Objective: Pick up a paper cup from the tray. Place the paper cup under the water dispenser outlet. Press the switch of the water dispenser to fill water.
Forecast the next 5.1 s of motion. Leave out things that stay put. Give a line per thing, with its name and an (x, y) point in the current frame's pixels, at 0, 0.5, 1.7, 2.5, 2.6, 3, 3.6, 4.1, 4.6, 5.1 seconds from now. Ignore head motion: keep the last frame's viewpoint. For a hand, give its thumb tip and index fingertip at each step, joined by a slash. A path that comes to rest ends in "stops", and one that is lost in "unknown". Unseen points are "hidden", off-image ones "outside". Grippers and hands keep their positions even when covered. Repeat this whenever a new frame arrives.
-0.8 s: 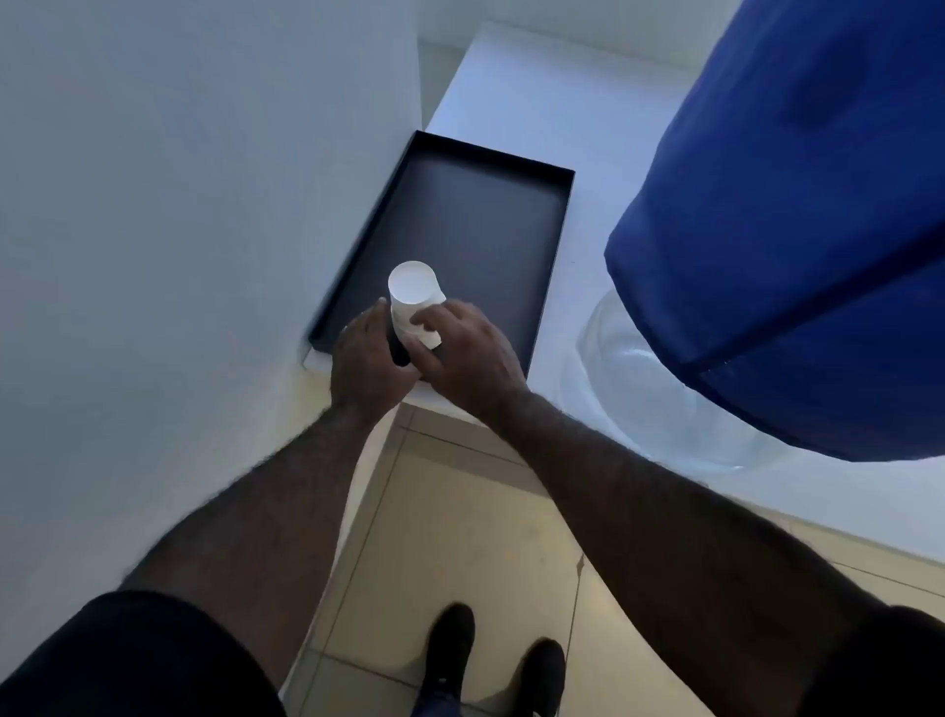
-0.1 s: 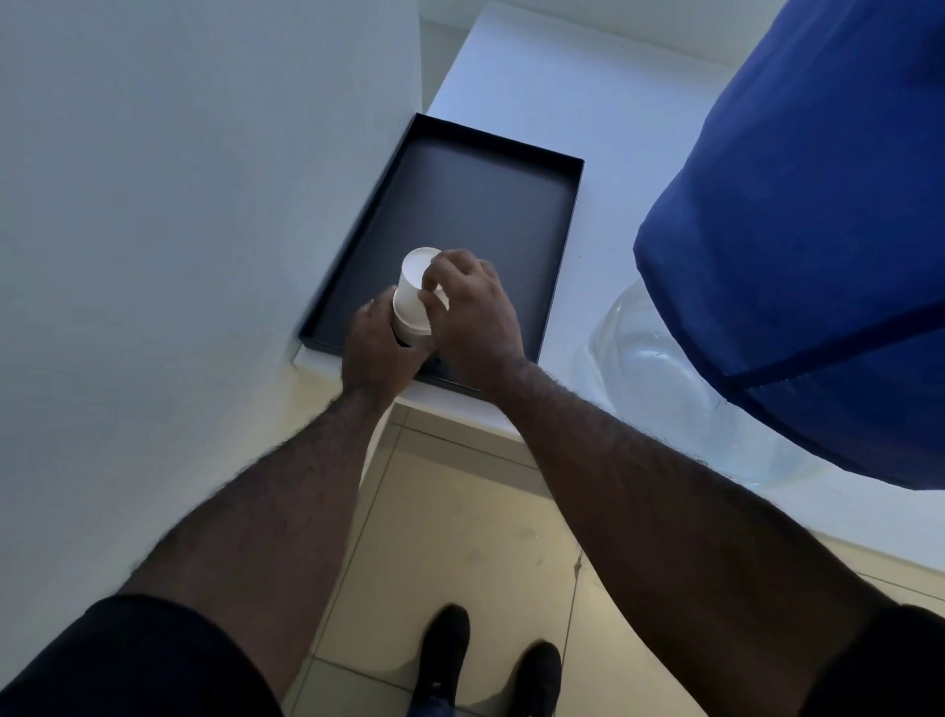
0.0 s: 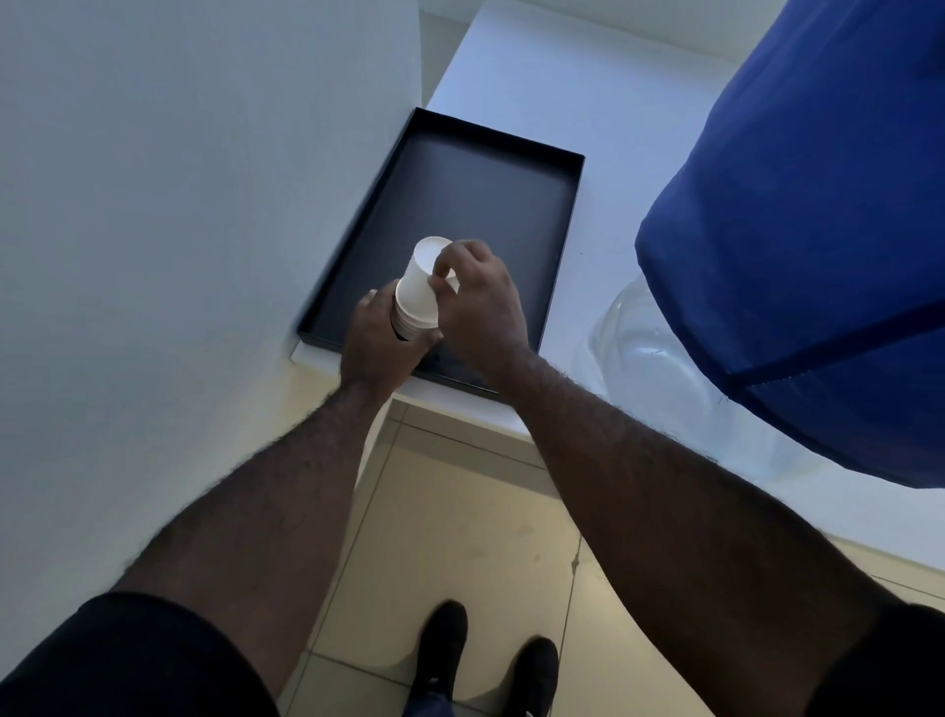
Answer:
white paper cup: (424, 275) (439, 236) (521, 404) (605, 552) (610, 557) (625, 571) (641, 540) (641, 534) stops
left hand: (444, 331)/(409, 286) (436, 345)/(399, 296) (546, 438)/(529, 353) (614, 595)/(622, 511) (612, 599)/(626, 516) (632, 611)/(641, 528) (662, 555)/(670, 516) (658, 551)/(666, 514) (678, 533)/(669, 508) (688, 522)/(669, 508)
right hand: (435, 275)/(441, 275) (472, 217)/(478, 222) (547, 396)/(504, 400) (625, 555)/(602, 534) (627, 578)/(614, 540) (595, 587)/(628, 552) (607, 545)/(649, 522) (605, 533)/(648, 512) stops

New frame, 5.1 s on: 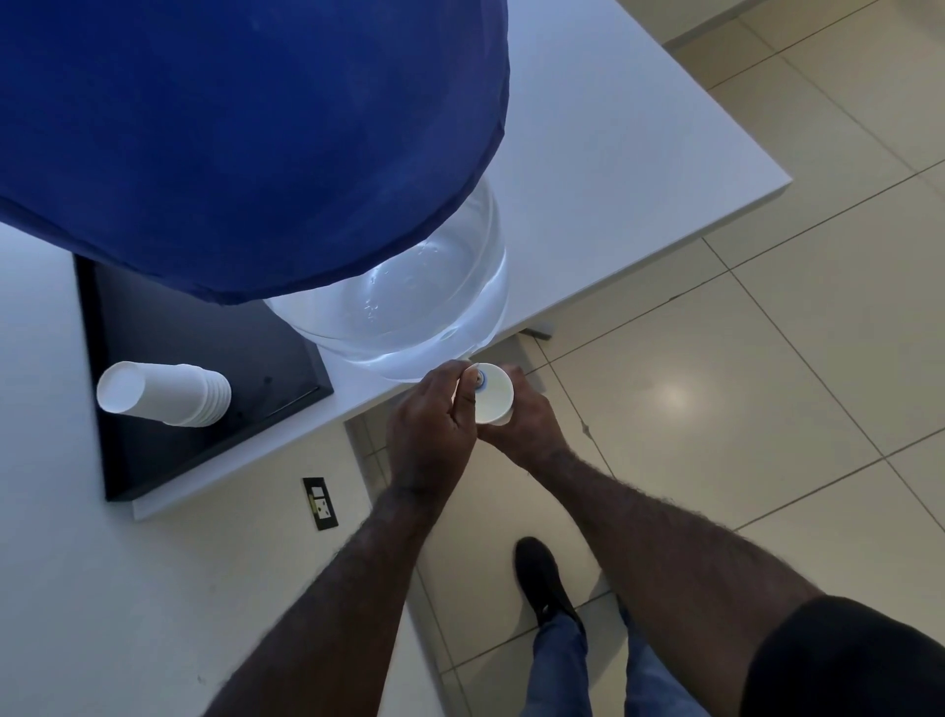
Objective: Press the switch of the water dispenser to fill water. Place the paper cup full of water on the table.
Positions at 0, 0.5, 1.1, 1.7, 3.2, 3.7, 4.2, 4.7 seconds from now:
white paper cup: (492, 393) (491, 394) (493, 393) (493, 392) (497, 392) (511, 398) (564, 317) (560, 222)
left hand: (467, 370)/(464, 368) (469, 370)/(463, 365) (468, 371)/(464, 365) (470, 371)/(464, 365) (475, 408)/(475, 384) (485, 406)/(477, 383) stops
right hand: (460, 420)/(486, 373) (459, 420)/(485, 374) (461, 416)/(487, 371) (460, 416)/(487, 371) (463, 416)/(489, 372) (486, 423)/(512, 377) (536, 349)/(581, 300) (527, 248)/(576, 206)

